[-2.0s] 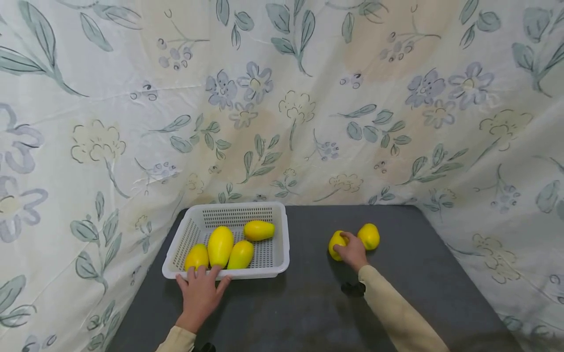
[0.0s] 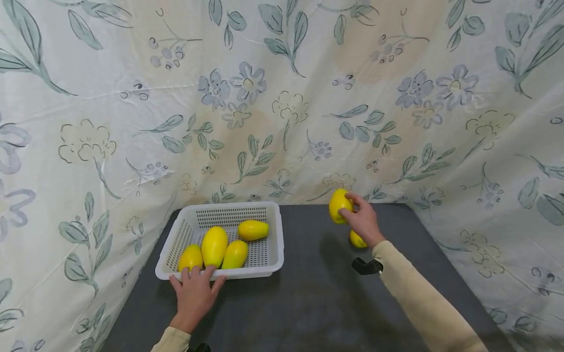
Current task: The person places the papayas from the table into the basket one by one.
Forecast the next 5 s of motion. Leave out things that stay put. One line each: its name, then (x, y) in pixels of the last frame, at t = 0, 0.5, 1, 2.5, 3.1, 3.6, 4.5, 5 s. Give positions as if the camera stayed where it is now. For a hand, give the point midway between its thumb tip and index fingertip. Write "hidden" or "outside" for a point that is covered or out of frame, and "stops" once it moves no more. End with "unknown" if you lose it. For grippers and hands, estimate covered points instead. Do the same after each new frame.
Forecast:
yellow papaya: (340, 206) (312, 212) (266, 227) (262, 251) stops
right hand: (346, 202) (316, 208) (269, 224) (270, 230) (274, 229) (324, 220) (383, 227) (370, 233)

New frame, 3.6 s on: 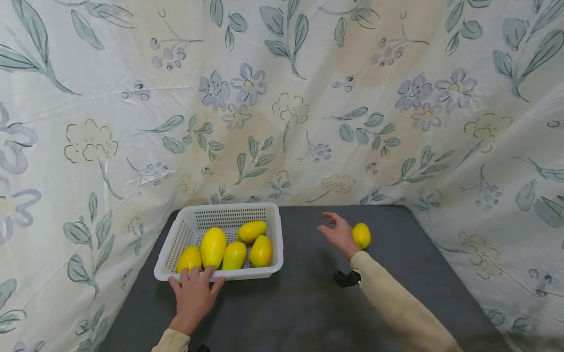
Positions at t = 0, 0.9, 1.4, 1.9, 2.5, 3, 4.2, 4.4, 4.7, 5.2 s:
yellow papaya: (360, 236) (360, 236) (360, 240) (359, 236) (356, 229) (332, 206) (319, 195) (318, 196) (302, 202) (255, 218)
right hand: (323, 221) (382, 229) (369, 235) (364, 233) (361, 226) (336, 202) (323, 192) (321, 192) (305, 199) (257, 214)

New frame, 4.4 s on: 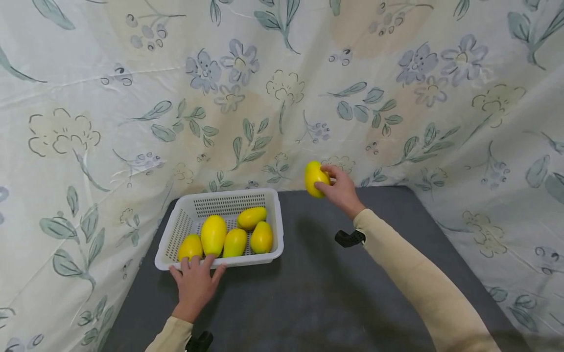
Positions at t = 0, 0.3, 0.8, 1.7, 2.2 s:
yellow papaya: (316, 180) (300, 187) (253, 205) (238, 233) (233, 247)
right hand: (320, 176) (303, 184) (254, 201) stops

